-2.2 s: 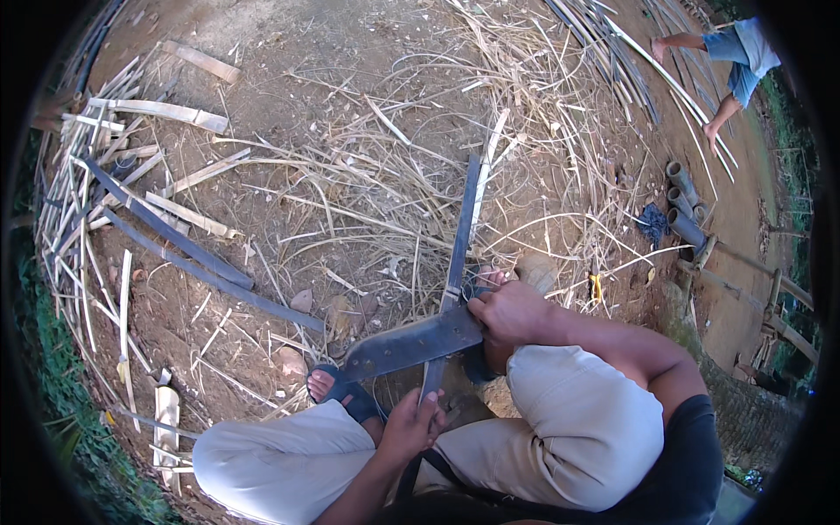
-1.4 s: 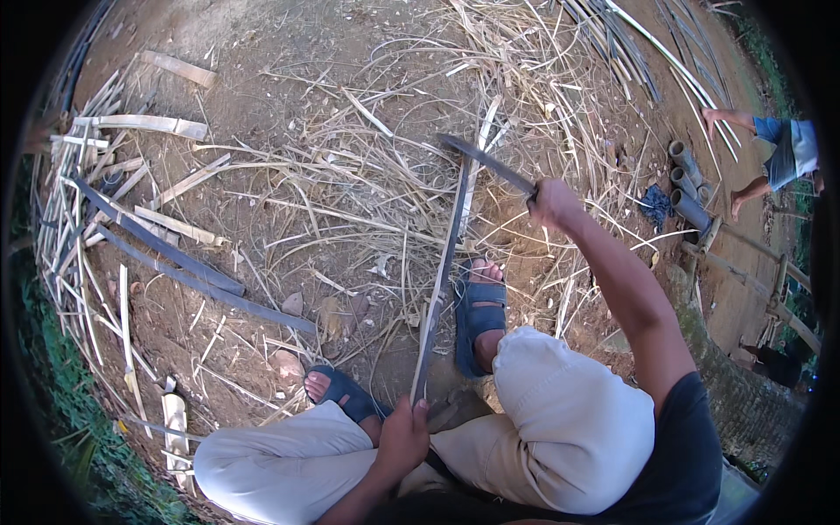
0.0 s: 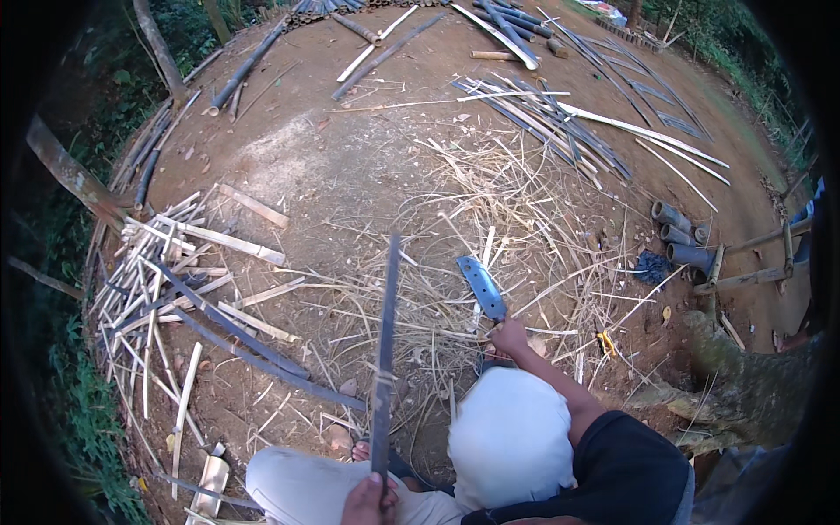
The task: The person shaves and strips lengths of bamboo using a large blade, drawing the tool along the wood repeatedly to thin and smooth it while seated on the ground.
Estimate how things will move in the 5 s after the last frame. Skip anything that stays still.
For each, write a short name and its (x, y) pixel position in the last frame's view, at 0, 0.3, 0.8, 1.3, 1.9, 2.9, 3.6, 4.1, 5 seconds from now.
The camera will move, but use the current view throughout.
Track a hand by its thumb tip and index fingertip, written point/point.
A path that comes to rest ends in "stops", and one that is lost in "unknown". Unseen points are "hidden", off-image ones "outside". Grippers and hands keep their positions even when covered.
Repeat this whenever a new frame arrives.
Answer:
long dark-skinned bamboo strip: (383, 374) (286, 324) (259, 318) (299, 282) (483, 57) hidden hidden hidden hidden
bamboo strip with dark skin and pale inner face: (262, 366) (262, 366) (262, 366) (262, 366) (262, 366) (262, 366) (262, 366) (262, 366) (243, 352)
left hand: (367, 464)/(382, 484) (280, 372)/(307, 390) (209, 232)/(234, 230) (253, 227)/(271, 232) (263, 244)/(283, 236) (424, 360)/(419, 349) (450, 350)/(448, 343) (458, 387)/(460, 376) (368, 392)/(364, 370)
right hand: (486, 330)/(497, 323) (440, 248)/(436, 253) (336, 431)/(340, 418) (372, 389)/(391, 399) (546, 191)/(537, 214) (280, 514)/(276, 496) outside outside (326, 378)/(333, 377)

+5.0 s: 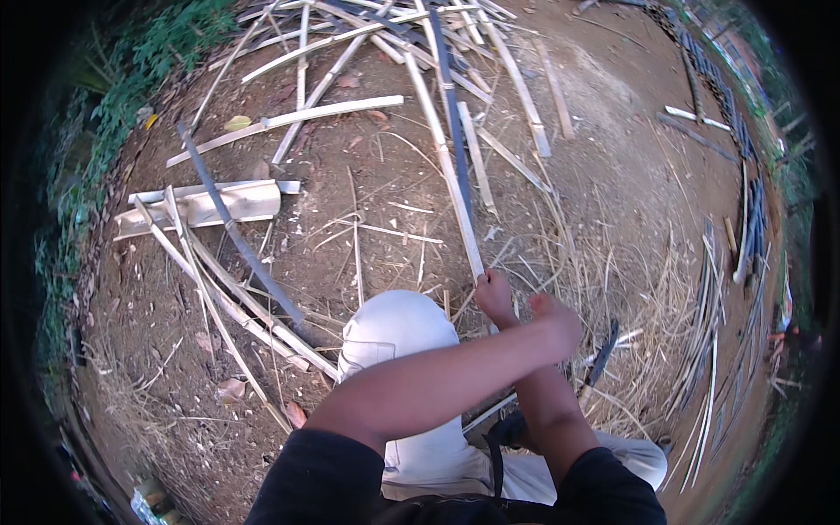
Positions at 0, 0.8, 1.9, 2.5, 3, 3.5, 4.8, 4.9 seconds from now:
large machete with holes in the blade: (601, 358) (601, 358) (601, 358) (601, 358) (601, 358) (596, 354) (563, 364) (567, 367)
bamboo strip with dark skin and pale inner face: (449, 171) (547, 180) (568, 305) (554, 297) (563, 294) (550, 362) (505, 362) (509, 365)
left hand: (551, 354)/(555, 333) (510, 52)/(514, 85) (537, 340)/(533, 346) (539, 318)/(534, 330) (546, 313)/(541, 328) (539, 408)/(531, 416) (518, 353)/(520, 357) (527, 367)/(524, 370)
right hand: (480, 275)/(480, 279) (541, 378)/(546, 378) (500, 387)/(522, 368) (402, 441)/(412, 413) (442, 463)/(437, 441) (569, 396)/(580, 396) (543, 363)/(538, 364) (551, 365)/(546, 366)

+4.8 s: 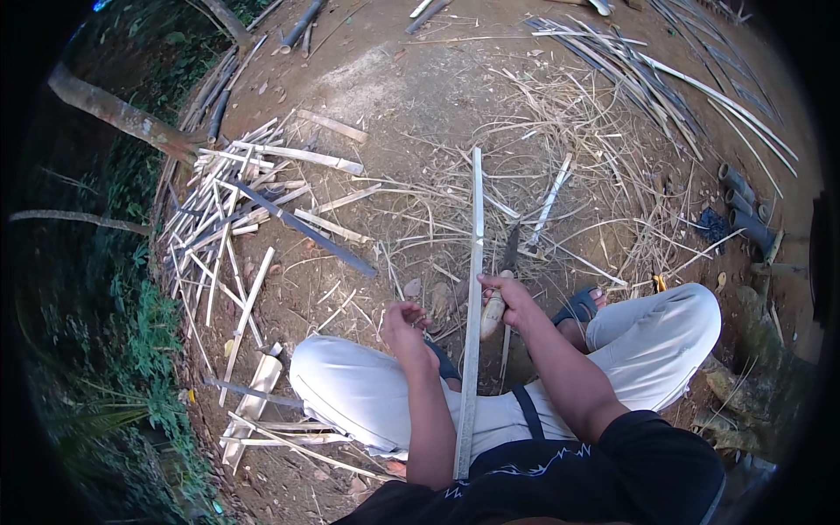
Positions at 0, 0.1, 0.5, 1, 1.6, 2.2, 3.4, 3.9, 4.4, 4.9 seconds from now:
large machete with holes in the blade: (508, 256) (510, 255) (496, 259) (469, 231) (517, 241) (488, 207) (438, 203) (481, 210) (391, 285) (472, 248)
bamboo strip with dark skin and pale inner face: (474, 302) (475, 301) (470, 305) (392, 293) (307, 233) (213, 260) (223, 252) (273, 232) (366, 283) (399, 262)
left hand: (394, 304)/(406, 304) (411, 305)/(422, 306) (453, 355)/(447, 345) (314, 482)/(286, 406) (118, 348)/(154, 281) (145, 298)/(200, 239) (156, 304)/(217, 239) (159, 309)/(206, 255) (139, 472)/(168, 405) (148, 468)/(166, 391)
right hand: (480, 277)/(481, 280) (483, 272)/(484, 275) (468, 287)/(472, 289) (419, 246)/(425, 254) (509, 285)/(515, 291) (494, 242)/(508, 256) (454, 241)/(473, 253) (490, 246)/(503, 257) (452, 319)/(458, 300) (496, 292)/(506, 286)

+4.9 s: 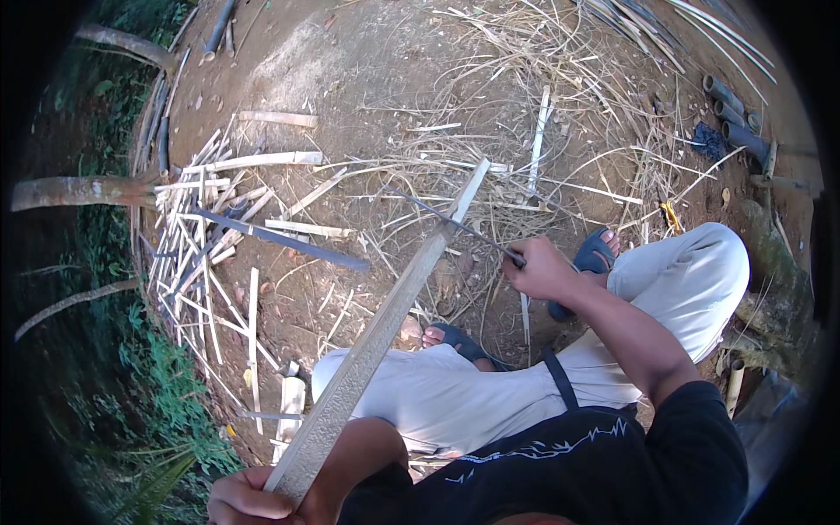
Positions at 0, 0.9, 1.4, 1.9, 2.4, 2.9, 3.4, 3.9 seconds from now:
large machete with holes in the blade: (466, 232) (480, 185) (462, 200) (495, 180) (387, 267) (409, 267) (410, 281) (458, 246)
bamboo strip with dark skin and pale inner face: (391, 315) (360, 291) (372, 280) (332, 275) (322, 318) (317, 328) (340, 326) (364, 307)
left hand: outside outside/(168, 515) outside/(170, 509) (148, 478)/(153, 439) outside (161, 522)/(181, 502) outside outside
right hand: (505, 276)/(515, 267) (511, 211)/(517, 210) (505, 210)/(511, 207) (509, 217)/(520, 218) (433, 307)/(453, 289) (468, 306)/(479, 288) (478, 297)/(485, 281) (503, 256)/(511, 247)

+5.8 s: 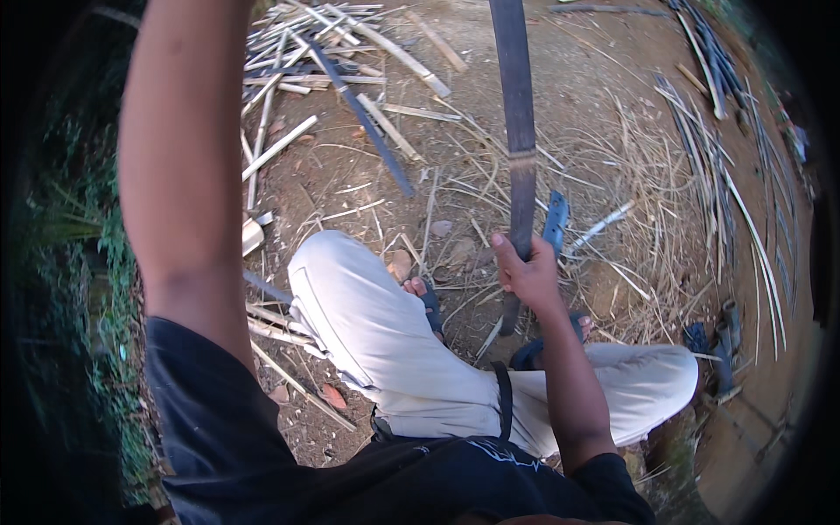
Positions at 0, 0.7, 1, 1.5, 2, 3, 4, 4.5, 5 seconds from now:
large machete with holes in the blade: (555, 226) (555, 226) (555, 226) (550, 236) (554, 232) (559, 232) (466, 327) (485, 329) (512, 304)
bamboo strip with dark skin and pale inner face: (517, 92) (516, 251) (496, 260) (515, 250) (513, 234) (519, 248) (515, 214) (531, 227) (518, 261)
right hand: (494, 238)/(500, 250) (522, 198)/(524, 208) (522, 199)/(508, 212) (542, 277)/(557, 279) (536, 258)/(560, 265) (541, 253)/(560, 259) (531, 343)/(530, 311) (545, 327)/(551, 312) (563, 310)/(565, 294)

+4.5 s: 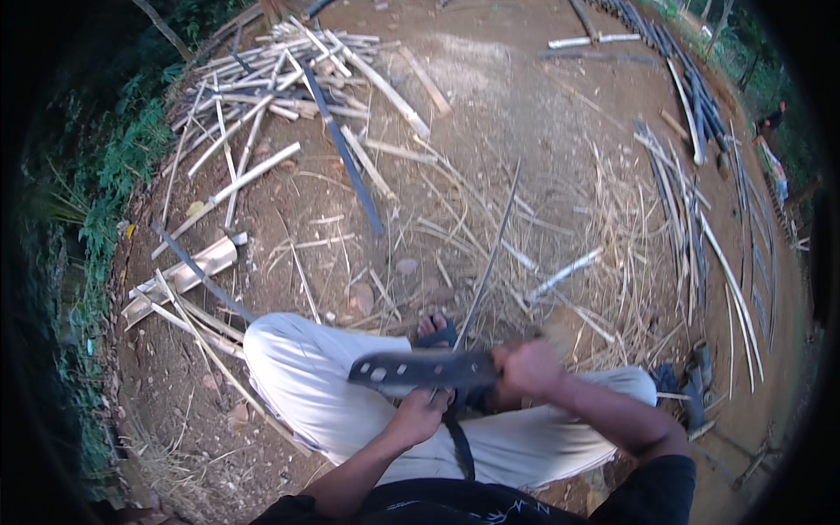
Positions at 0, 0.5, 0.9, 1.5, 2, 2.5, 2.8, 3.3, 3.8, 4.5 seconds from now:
large machete with holes in the blade: (436, 370) (465, 349) (462, 340) (477, 307) (467, 295) (509, 264) (497, 259) (468, 285) (463, 279) (459, 291)
bamboo strip with dark skin and pale inner face: (486, 276) (471, 307) (470, 308) (470, 312) (447, 326) (457, 308) (443, 312) (440, 310) (461, 302) (454, 322)
left hand: (446, 392)/(447, 391) (430, 404)/(431, 413) (434, 410)/(437, 419) (427, 416)/(428, 426) (399, 422)/(400, 428) (404, 446)/(401, 456) (383, 458)/(378, 463) (376, 441)/(369, 444) (408, 366)/(399, 364) (446, 356)/(436, 368)
right hand: (496, 371)/(503, 357) (516, 355)/(518, 339) (518, 344)/(527, 331) (530, 322)/(533, 310) (514, 309)/(519, 300) (544, 293)/(546, 287) (537, 279)/(538, 276) (509, 290)/(512, 284) (497, 295)/(501, 295) (490, 317)/(495, 310)

